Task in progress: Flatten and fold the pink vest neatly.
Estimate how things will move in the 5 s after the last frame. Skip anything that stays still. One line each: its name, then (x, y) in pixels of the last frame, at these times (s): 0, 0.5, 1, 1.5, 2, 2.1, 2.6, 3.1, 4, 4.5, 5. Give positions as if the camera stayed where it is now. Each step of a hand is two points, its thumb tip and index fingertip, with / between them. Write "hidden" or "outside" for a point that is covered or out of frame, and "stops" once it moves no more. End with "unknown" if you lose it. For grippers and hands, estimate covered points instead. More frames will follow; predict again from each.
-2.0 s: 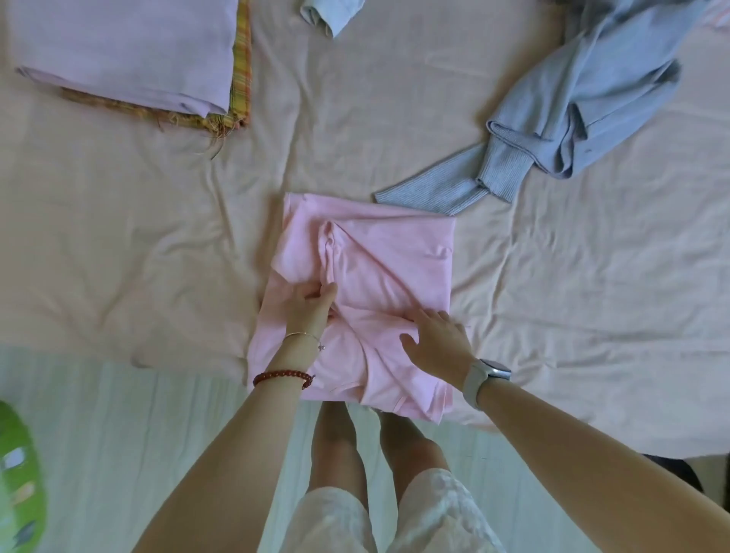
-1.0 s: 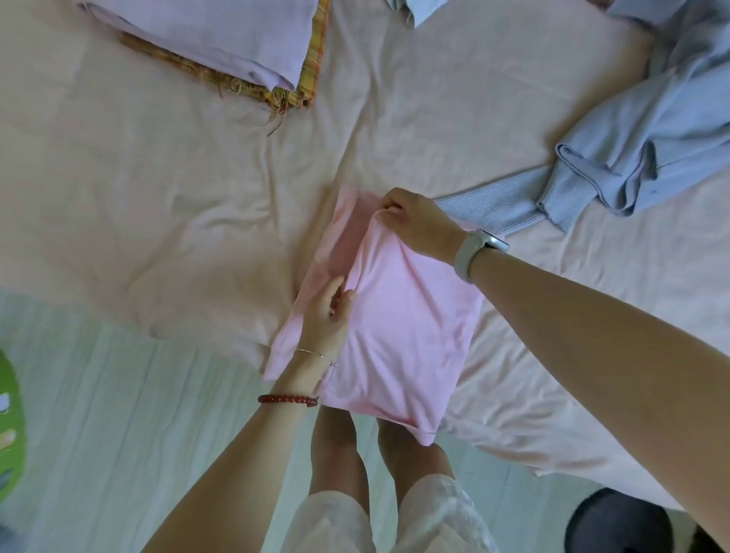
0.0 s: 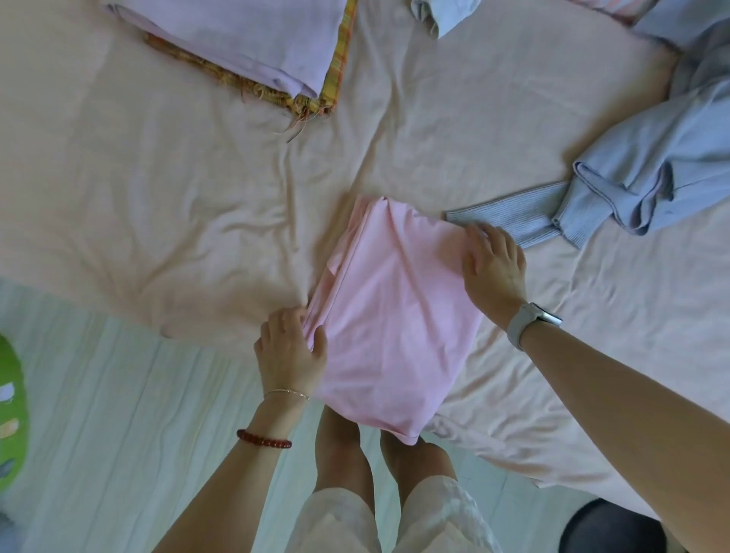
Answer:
pink vest: (390, 319) (380, 319) (381, 322) (431, 210) (417, 229) (411, 239) (402, 249) (407, 253) (401, 234) outside (244, 10)
left hand: (316, 333)/(303, 322) (345, 230)/(341, 243) (397, 218)/(380, 211) (452, 27)/(438, 25) (358, 225)/(365, 222) (344, 262)/(351, 259) (419, 189)/(419, 169) (374, 157)/(361, 160) (362, 149)/(346, 142) outside outside
right hand: (468, 253)/(470, 228) (499, 246)/(501, 249) (498, 254)/(490, 257) (636, 94)/(622, 96) (513, 274)/(504, 270) (483, 306)/(479, 301) (462, 217)/(465, 198) (506, 204)/(514, 192) (492, 212)/(497, 210) outside (282, 35)/outside

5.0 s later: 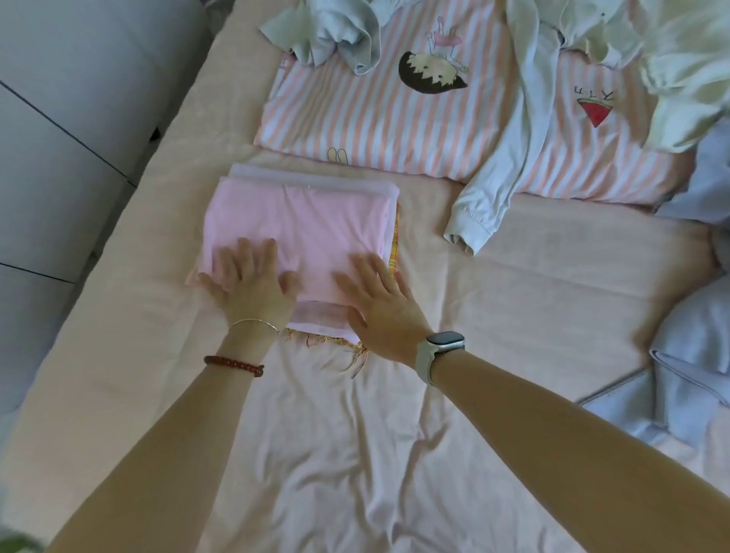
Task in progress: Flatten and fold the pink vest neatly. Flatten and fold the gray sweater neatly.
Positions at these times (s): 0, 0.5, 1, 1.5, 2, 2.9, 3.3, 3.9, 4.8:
pink vest: (299, 245) (277, 221) stops
gray sweater with black lettering: (690, 342) (690, 342) outside outside outside outside outside outside hidden
left hand: (286, 268)/(271, 239) (577, 467)/(544, 415) (635, 450)/(592, 416) (728, 466)/(672, 428) (647, 480)/(675, 502) outside outside outside unknown
right hand: (348, 303)/(338, 270) (671, 423)/(680, 390) (719, 391)/(713, 371) outside outside outside outside outside unknown

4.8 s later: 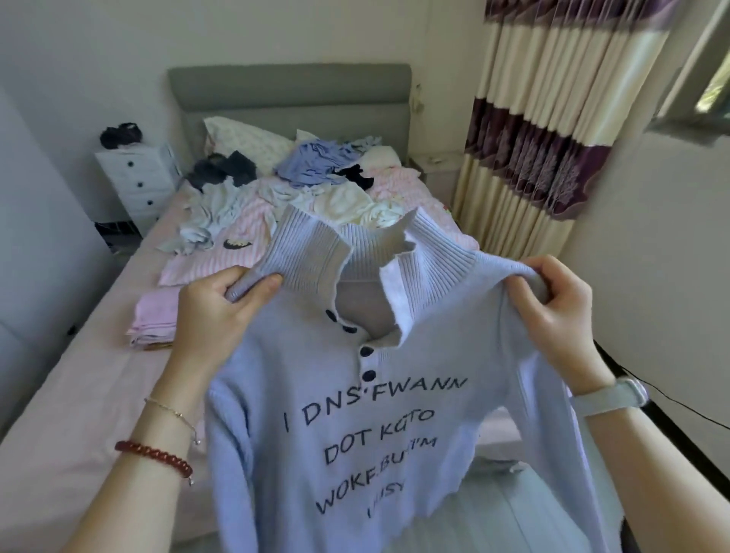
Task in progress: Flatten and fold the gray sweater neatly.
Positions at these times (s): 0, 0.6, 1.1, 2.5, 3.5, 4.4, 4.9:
gray sweater with black lettering: (371, 410) (344, 306) (342, 339) (351, 316) (374, 300) (338, 338) (334, 337)
left hand: (283, 275)/(254, 312) (299, 239)/(288, 243) (300, 365)/(290, 369) (396, 314)/(391, 304) (428, 308)/(420, 296) (315, 374)/(310, 383) (275, 391)/(267, 395)
right hand: (515, 274)/(508, 275) (389, 228)/(390, 227) (390, 349)/(393, 343) (462, 304)/(462, 305) (491, 284)/(489, 282) (340, 361)/(333, 356) (321, 373)/(312, 367)

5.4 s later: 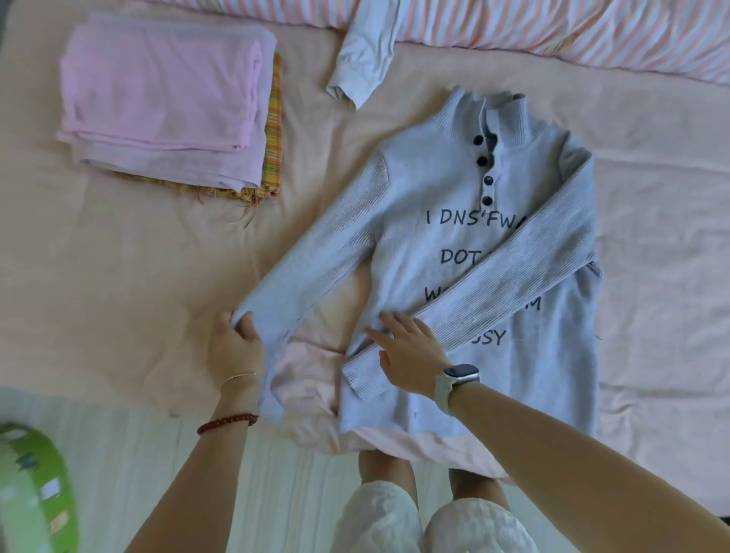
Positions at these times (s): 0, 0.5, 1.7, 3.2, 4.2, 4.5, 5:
gray sweater with black lettering: (473, 279) (473, 281) (476, 293) (477, 280) (479, 296) (479, 299) (490, 293)
left hand: (242, 314)/(233, 320) (343, 361)/(344, 367) (384, 428)/(383, 378) (303, 265)/(313, 248) (426, 206)/(433, 201) (448, 285)/(451, 248) (449, 248)/(451, 226)
right hand: (379, 345)/(365, 317) (464, 355)/(465, 332) (549, 426)/(542, 375) (425, 285)/(419, 269) (577, 390)/(573, 398) (596, 406)/(605, 390) (552, 298)/(543, 308)

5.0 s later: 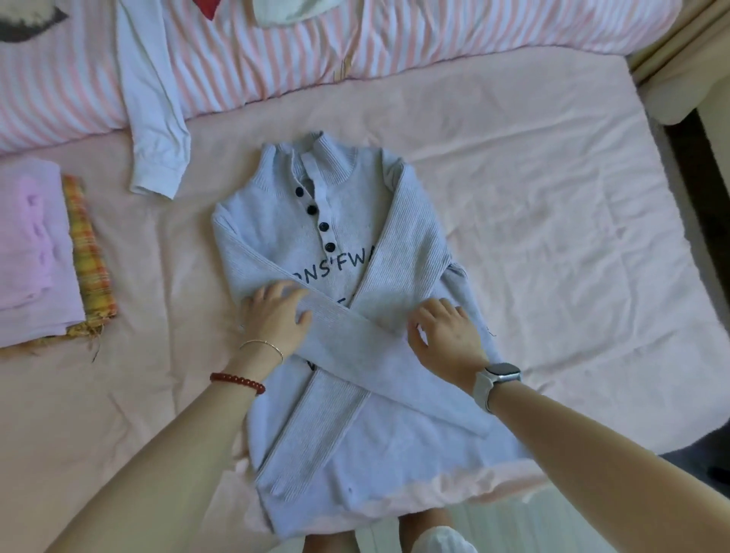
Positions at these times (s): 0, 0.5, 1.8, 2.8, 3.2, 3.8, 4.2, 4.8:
gray sweater with black lettering: (359, 336) (354, 311) (358, 390) (331, 272) (357, 319) (353, 308) (357, 313) (357, 314)
left hand: (306, 305)/(306, 280) (254, 226)/(220, 199) (283, 342)/(280, 326) (214, 249)/(187, 224) (266, 433)/(268, 389) (309, 308)/(287, 276) (284, 328)/(227, 306) (367, 331)/(353, 294)
right hand: (413, 323)/(415, 332) (396, 169)/(400, 140) (427, 308)/(420, 298) (451, 179)/(453, 164) (480, 352)/(467, 331) (394, 296)/(385, 268) (450, 286)/(481, 259) (439, 280)/(441, 256)

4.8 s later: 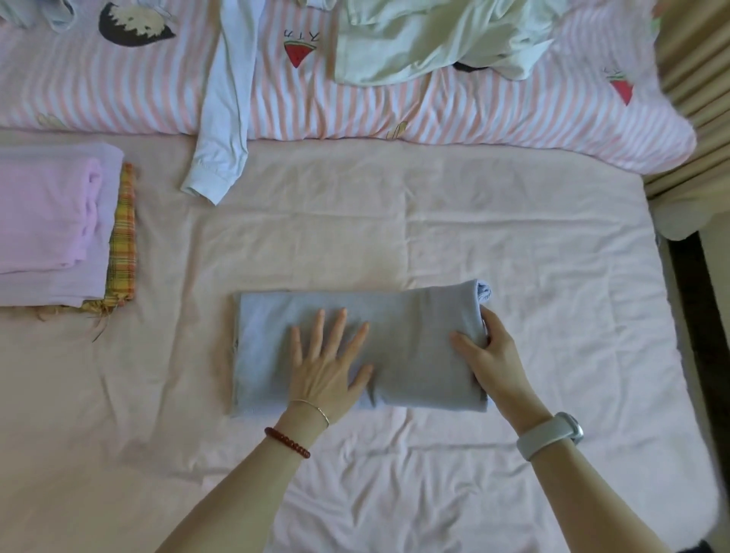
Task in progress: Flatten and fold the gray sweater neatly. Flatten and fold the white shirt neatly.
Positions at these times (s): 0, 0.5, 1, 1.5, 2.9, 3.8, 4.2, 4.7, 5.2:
gray sweater with black lettering: (371, 350) (273, 358) (273, 359) (281, 346) outside outside hidden hidden hidden
left hand: (368, 368)/(361, 328) (212, 323)/(245, 323) (256, 337)/(239, 339) (234, 307)/(239, 308) outside (100, 505)/(127, 445) outside outside outside
right hand: (449, 335)/(454, 313) (284, 338)/(299, 293) (297, 342)/(285, 309) (278, 331)/(282, 307) (9, 216)/outside (240, 528)/(266, 470) outside outside outside

